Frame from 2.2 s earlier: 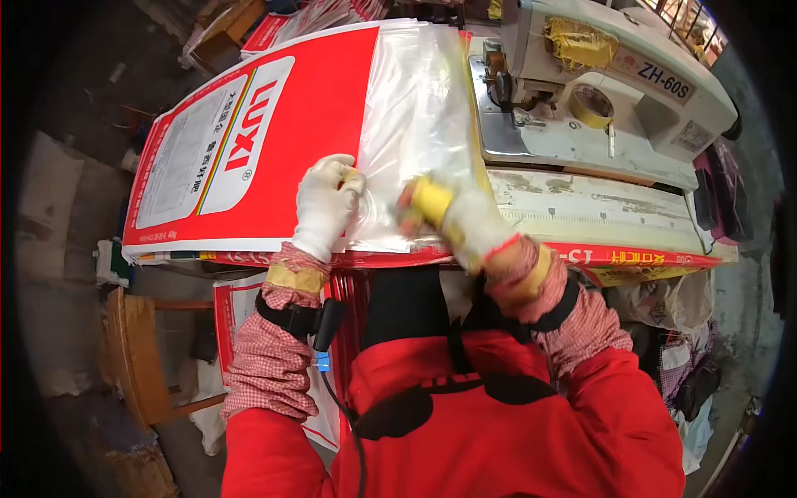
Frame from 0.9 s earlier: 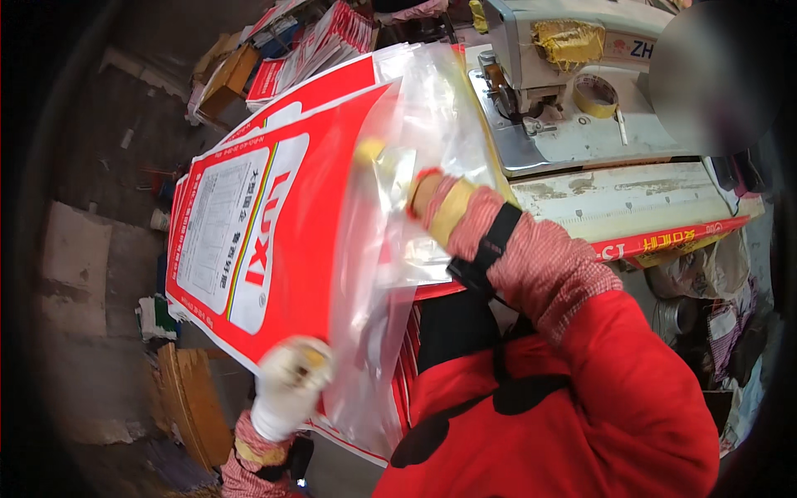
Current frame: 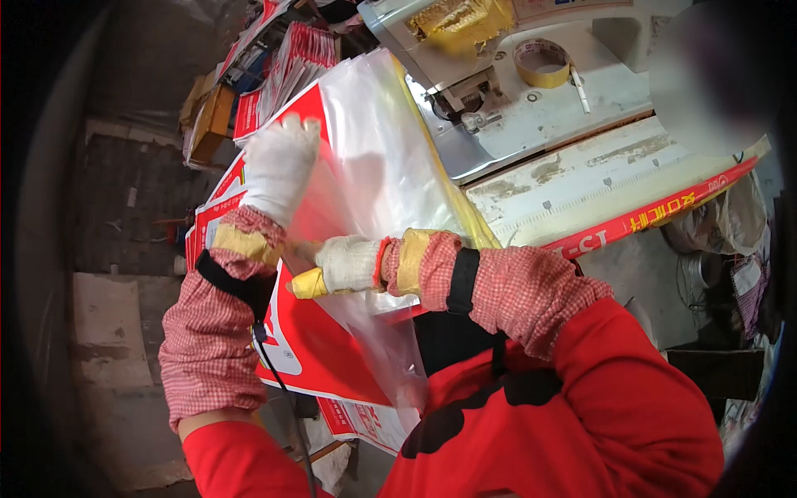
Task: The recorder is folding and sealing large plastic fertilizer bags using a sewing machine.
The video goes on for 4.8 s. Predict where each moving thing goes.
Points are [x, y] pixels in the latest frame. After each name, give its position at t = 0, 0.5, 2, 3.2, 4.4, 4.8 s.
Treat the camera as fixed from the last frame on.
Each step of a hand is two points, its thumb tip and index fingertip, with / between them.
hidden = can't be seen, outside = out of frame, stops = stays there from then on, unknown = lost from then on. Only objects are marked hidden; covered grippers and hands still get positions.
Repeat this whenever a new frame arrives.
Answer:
red and white LUXI bag with clear liner: [318, 317] [271, 255] [413, 281] [381, 238] [357, 214] [338, 159]
left hand: [302, 139]/[301, 132] [202, 13]/[197, 22] [389, 93]/[390, 87] [361, 39]/[357, 31] [487, 400]/[484, 394] [457, 347]/[449, 337]
right hand: [295, 287]/[300, 257] [337, 371]/[323, 363] [535, 290]/[526, 284] [468, 165]/[472, 158] [479, 216]/[483, 208] [431, 195]/[425, 185]

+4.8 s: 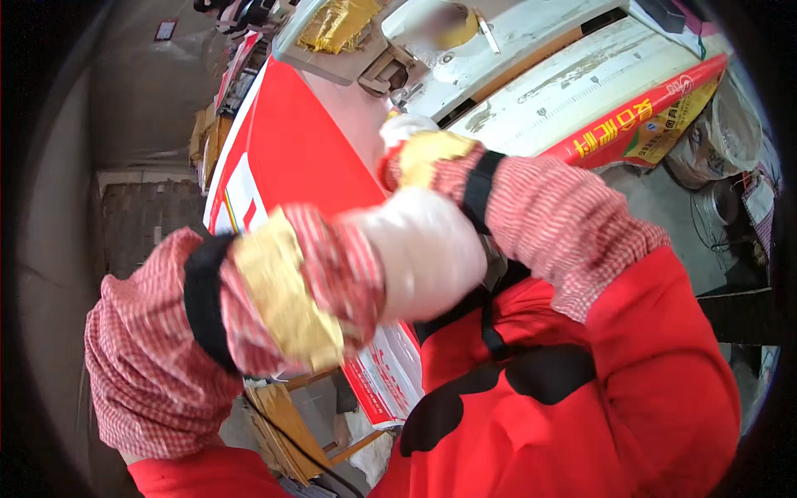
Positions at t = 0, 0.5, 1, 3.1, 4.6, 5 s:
red and white LUXI bag with clear liner: [286, 156] [257, 97] [290, 125] [241, 156] [243, 225] [263, 341]
left hand: [378, 282]/[372, 275] [323, 186]/[311, 176] [266, 193]/[252, 175] [379, 116]/[375, 117] [152, 283]/[162, 273] [283, 411]/[282, 393]
right hand: [381, 167]/[378, 161] [387, 128]/[367, 145] [376, 128]/[369, 121] [380, 129]/[372, 127] [358, 245]/[376, 243] [377, 328]/[372, 309]

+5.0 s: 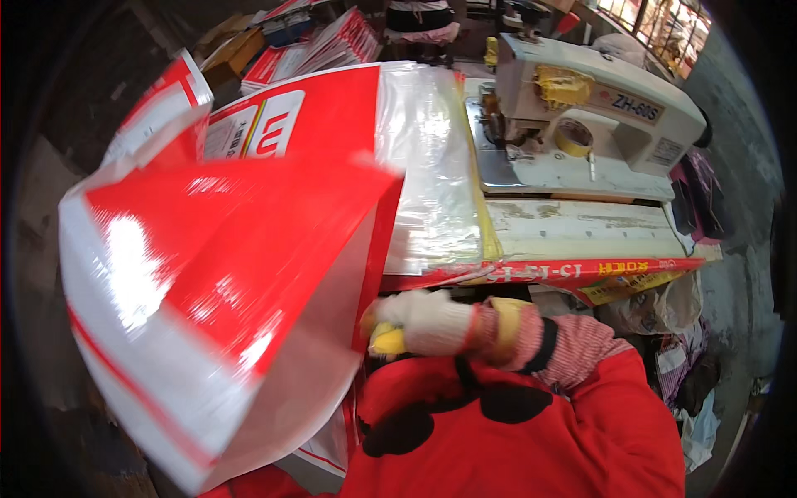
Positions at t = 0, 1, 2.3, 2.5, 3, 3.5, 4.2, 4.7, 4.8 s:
red and white LUXI bag with clear liner: [205, 280] [290, 309] [250, 415] [237, 433] [278, 386] [340, 353] stops
red and white LUXI bag with clear liner: [311, 131] [311, 131] [311, 131] [311, 131] [311, 131] [311, 131] [311, 131] [311, 131] [317, 174]
left hand: [180, 379]/[181, 354] [174, 332]/[173, 322] [277, 456]/[287, 453] [303, 480]/[310, 475] [337, 465]/[335, 469] [279, 411]/[263, 408] [381, 255]/[386, 236] [389, 233]/[379, 213] [381, 220]/[373, 211]
right hand: [391, 334]/[385, 312] [472, 184]/[482, 166] [342, 250]/[335, 238] [282, 307]/[297, 304] [328, 301]/[338, 305] [344, 330]/[340, 330] [458, 233]/[448, 240] [420, 202]/[418, 206] [421, 198]/[417, 202]

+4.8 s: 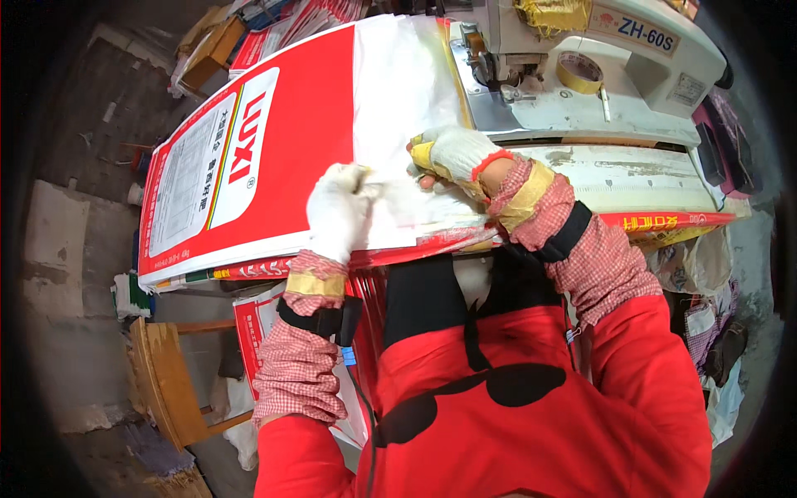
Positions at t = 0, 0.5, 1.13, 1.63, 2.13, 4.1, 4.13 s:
red and white LUXI bag with clear liner: [293, 149] [284, 138] [287, 129] [258, 170] [285, 216] [368, 225] [382, 241]
left hand: [373, 185]/[365, 177] [328, 166]/[331, 155] [327, 134]/[325, 136] [280, 274]/[270, 254] [330, 98]/[346, 44] outside outside
right hand: [415, 156]/[414, 160] [375, 96]/[373, 120] [370, 133]/[378, 132] [319, 233]/[310, 236] [309, 130]/[324, 90] [449, 163]/[443, 165] [459, 163]/[448, 166]

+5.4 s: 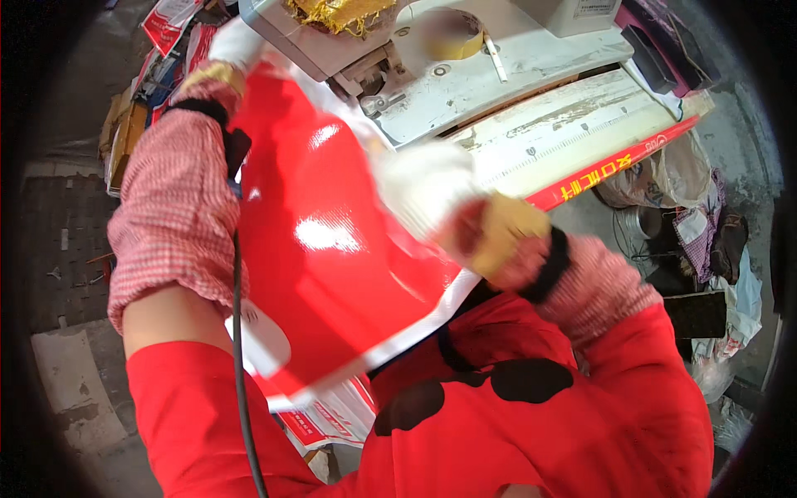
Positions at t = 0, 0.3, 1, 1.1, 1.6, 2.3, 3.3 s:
red and white LUXI bag with clear liner: [299, 255] [283, 241] [348, 227] [336, 211] [264, 170] [298, 259] [253, 137]
left hand: [282, 30]/[279, 18] [255, 59]/[256, 53] [302, 386]/[234, 335] [276, 427]/[233, 406] [373, 392]/[348, 365] [409, 418]/[390, 408] [423, 301]/[415, 294]
right hand: [442, 221]/[425, 196] [368, 139]/[365, 134] [371, 144]/[363, 144] [363, 147]/[356, 144] [343, 237]/[343, 232] [335, 173]/[329, 194] [345, 169]/[357, 167]

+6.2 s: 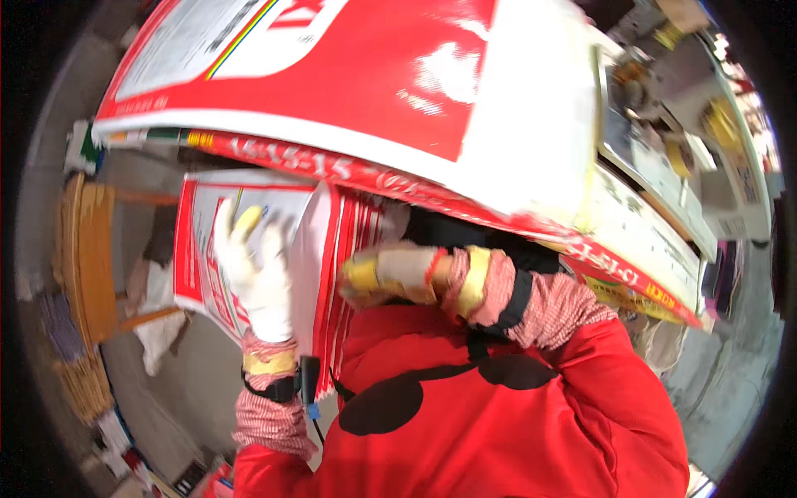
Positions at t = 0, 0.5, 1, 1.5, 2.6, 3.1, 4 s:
red and white LUXI bag with clear liner: [268, 261] [250, 285] stops
red and white LUXI bag with clear liner: [349, 62] [375, 24] [378, 24] [365, 20] [324, 71] [310, 153] [430, 139]
left hand: [281, 228]/[253, 204] [467, 110]/[460, 96] [462, 71]/[453, 70] [505, 83]/[478, 63] [343, 377]/[354, 376] [520, 47]/[522, 52] unknown
right hand: [354, 268]/[353, 279] [583, 114]/[567, 109] [516, 48]/[506, 79] [497, 63]/[492, 78] [532, 10]/[515, 8] [406, 123]/[395, 77] [572, 227]/[574, 206]

